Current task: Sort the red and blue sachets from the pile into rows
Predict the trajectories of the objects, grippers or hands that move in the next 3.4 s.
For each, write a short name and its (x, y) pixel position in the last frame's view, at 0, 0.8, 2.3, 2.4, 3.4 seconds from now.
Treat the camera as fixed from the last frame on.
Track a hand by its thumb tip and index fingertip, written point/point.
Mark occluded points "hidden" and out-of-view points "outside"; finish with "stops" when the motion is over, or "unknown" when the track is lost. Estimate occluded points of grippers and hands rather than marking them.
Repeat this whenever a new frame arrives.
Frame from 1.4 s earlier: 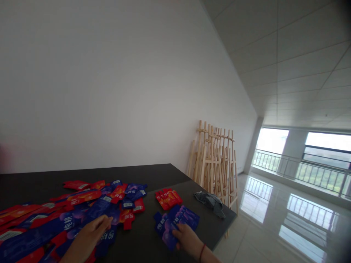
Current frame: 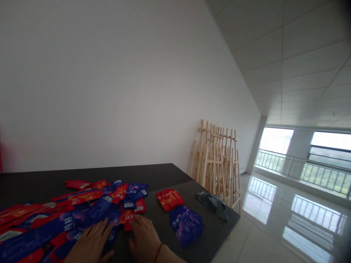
blue sachet: (112, 218) (116, 231) (179, 231) stops
right hand: (129, 242)/(128, 222) (124, 229)/(115, 236) (185, 231)/(176, 221) (184, 231)/(175, 220) (142, 241)/(142, 223)

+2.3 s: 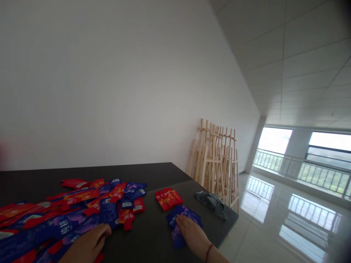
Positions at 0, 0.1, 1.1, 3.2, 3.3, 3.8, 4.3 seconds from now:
red sachet: (126, 217) (126, 217) (126, 217) (149, 207) (157, 201) (160, 199) (162, 195)
left hand: (103, 239)/(110, 241) (103, 239)/(109, 242) (102, 240)/(109, 243) (106, 215)/(103, 226) (106, 215)/(104, 225) (114, 221)/(103, 239) (114, 223)/(100, 242)
right hand: (183, 230)/(174, 220) (182, 231)/(173, 220) (139, 242)/(139, 223) (155, 209)/(151, 209) (162, 200)/(158, 197) (166, 198)/(165, 197) (161, 203)/(156, 196)

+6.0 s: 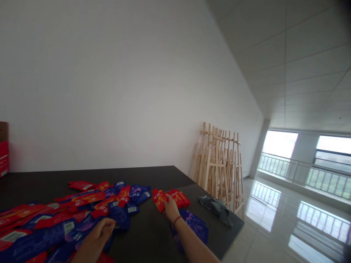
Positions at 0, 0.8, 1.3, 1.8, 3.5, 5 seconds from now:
red sachet: (146, 220) (168, 196) (169, 201) (169, 201) hidden hidden
red sachet: (104, 259) (104, 259) (104, 259) outside (164, 199) (157, 204)
left hand: (116, 223)/(112, 228) (113, 221)/(113, 224) (106, 225)/(109, 225) outside/(117, 253) (113, 221)/(102, 234) (111, 226)/(104, 237)

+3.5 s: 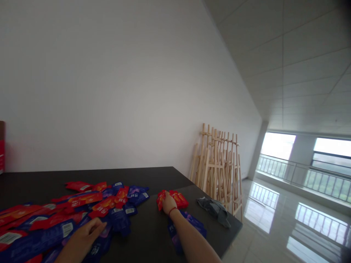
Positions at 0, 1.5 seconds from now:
red sachet: (162, 200) (155, 205)
right hand: (158, 199)/(161, 194) (111, 207)/(119, 198)

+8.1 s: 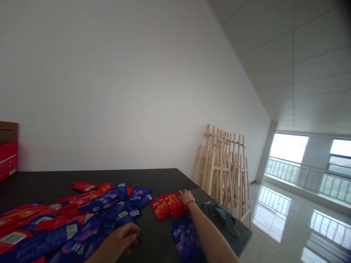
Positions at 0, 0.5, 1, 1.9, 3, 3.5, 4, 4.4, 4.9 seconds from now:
blue sachet: (127, 222) (127, 222) (127, 222) (118, 221) (111, 241) (110, 250) (162, 243) (185, 241) (184, 240)
left hand: (139, 239)/(140, 234) (168, 200)/(167, 200) (173, 203)/(173, 202) outside/(127, 240) (113, 242)/(110, 227) (114, 240)/(111, 223) (154, 219)/(151, 218) (172, 225)/(169, 218) outside/(182, 236)

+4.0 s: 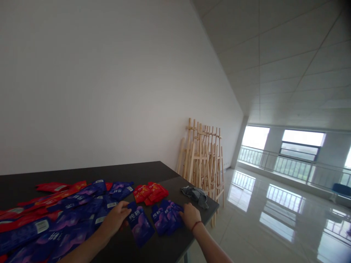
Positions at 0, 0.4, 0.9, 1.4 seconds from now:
blue sachet: (140, 224) (163, 220) (162, 220) (166, 214)
left hand: (134, 208)/(131, 207) (152, 211)/(150, 205) (158, 245)/(162, 218) (173, 230)/(169, 210)
right hand: (183, 211)/(183, 209) (182, 212)/(179, 212) (172, 209)/(176, 205) unknown

